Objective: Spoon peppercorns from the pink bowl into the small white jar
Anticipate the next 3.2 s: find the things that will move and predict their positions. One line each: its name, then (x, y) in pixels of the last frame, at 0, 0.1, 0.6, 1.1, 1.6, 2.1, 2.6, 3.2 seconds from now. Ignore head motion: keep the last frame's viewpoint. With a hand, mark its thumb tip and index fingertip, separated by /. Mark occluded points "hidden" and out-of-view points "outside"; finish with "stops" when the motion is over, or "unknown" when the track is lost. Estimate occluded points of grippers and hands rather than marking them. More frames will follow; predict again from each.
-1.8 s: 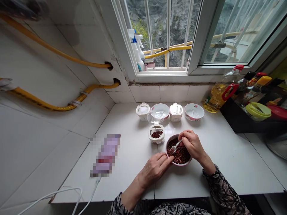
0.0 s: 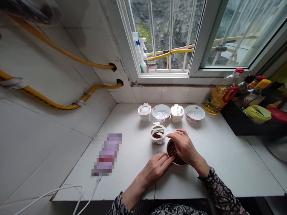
small white plastic spoon: (163, 134) (166, 135) (176, 145) (177, 143) (164, 134) (175, 145) (177, 142) (163, 134)
right hand: (176, 139)/(167, 138) (180, 138)/(172, 138) (182, 138)/(178, 143) (185, 136)/(182, 138) (176, 139)/(168, 138) (181, 139)/(177, 143) (185, 136)/(181, 139) (176, 139)/(167, 138)

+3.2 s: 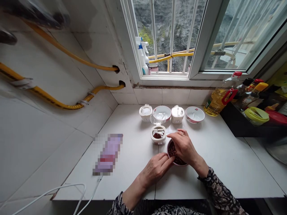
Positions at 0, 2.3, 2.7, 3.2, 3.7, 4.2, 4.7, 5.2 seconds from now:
small white plastic spoon: (164, 134) (169, 132) (179, 137) (181, 137) (181, 147) (178, 147) stops
left hand: (172, 163)/(176, 158) (133, 181)/(137, 170) (130, 150)/(130, 152) (147, 137)/(149, 139) (166, 158)/(169, 151) (172, 163)/(172, 158) stops
right hand: (176, 139)/(167, 138) (181, 137)/(174, 137) (190, 139)/(185, 138) (192, 139)/(188, 138) (189, 142)/(186, 143) (186, 141)/(182, 145) (186, 141)/(182, 144) (187, 139)/(184, 142)

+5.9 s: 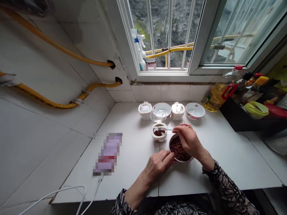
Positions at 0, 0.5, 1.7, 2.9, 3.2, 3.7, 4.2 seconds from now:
small white plastic spoon: (166, 129) (177, 143) (176, 143) (178, 136) (176, 143) (178, 140) (167, 127)
right hand: (180, 131)/(173, 132) (183, 136)/(180, 141) (184, 136)/(180, 140) (186, 132)/(181, 135) (182, 136)/(178, 140) (186, 133)/(183, 136) (179, 130)/(174, 130)

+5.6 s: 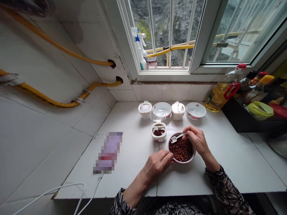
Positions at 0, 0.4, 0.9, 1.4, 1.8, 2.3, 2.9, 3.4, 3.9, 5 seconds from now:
small white plastic spoon: (177, 137) (164, 132) (176, 141) (176, 142) (177, 139) (164, 132) (176, 142) (176, 143) (176, 143) (176, 136)
right hand: (186, 130)/(183, 133) (176, 135)/(168, 135) (182, 136)/(178, 139) (184, 135)/(179, 138) (185, 132)/(182, 135) (177, 135)/(168, 134) (182, 136)/(178, 140) (184, 136)/(180, 140) (183, 137)/(179, 140) (184, 134)/(178, 137)

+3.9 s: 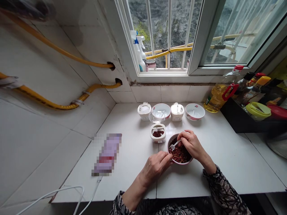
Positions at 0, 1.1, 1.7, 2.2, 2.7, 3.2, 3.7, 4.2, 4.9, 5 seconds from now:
small white plastic spoon: (175, 145) (175, 137) (177, 143) (178, 142) (177, 138) (170, 132) (176, 144) (177, 142) (172, 134) (178, 138)
right hand: (182, 138)/(178, 141) (183, 135)/(177, 138) (185, 136)/(181, 140) (185, 136)/(180, 140) (185, 132)/(182, 134) (182, 136)/(175, 136) (183, 139)/(179, 143) (186, 135)/(182, 139) (182, 135)/(175, 136) (185, 135)/(179, 138)

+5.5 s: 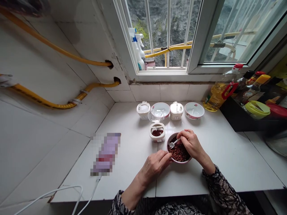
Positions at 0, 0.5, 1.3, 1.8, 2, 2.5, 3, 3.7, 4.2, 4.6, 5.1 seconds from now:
small white plastic spoon: (174, 143) (174, 142) (173, 130) (177, 137) (174, 146) (177, 142) (176, 143) (162, 132) (174, 144) (176, 142) (172, 132)
right hand: (181, 136)/(177, 140) (182, 136)/(178, 139) (183, 127)/(179, 128) (184, 133)/(179, 137) (180, 138)/(177, 144) (185, 135)/(180, 139) (183, 136)/(179, 140) (174, 135)/(166, 135) (180, 138)/(177, 142) (184, 135)/(180, 139) (182, 127)/(178, 129)

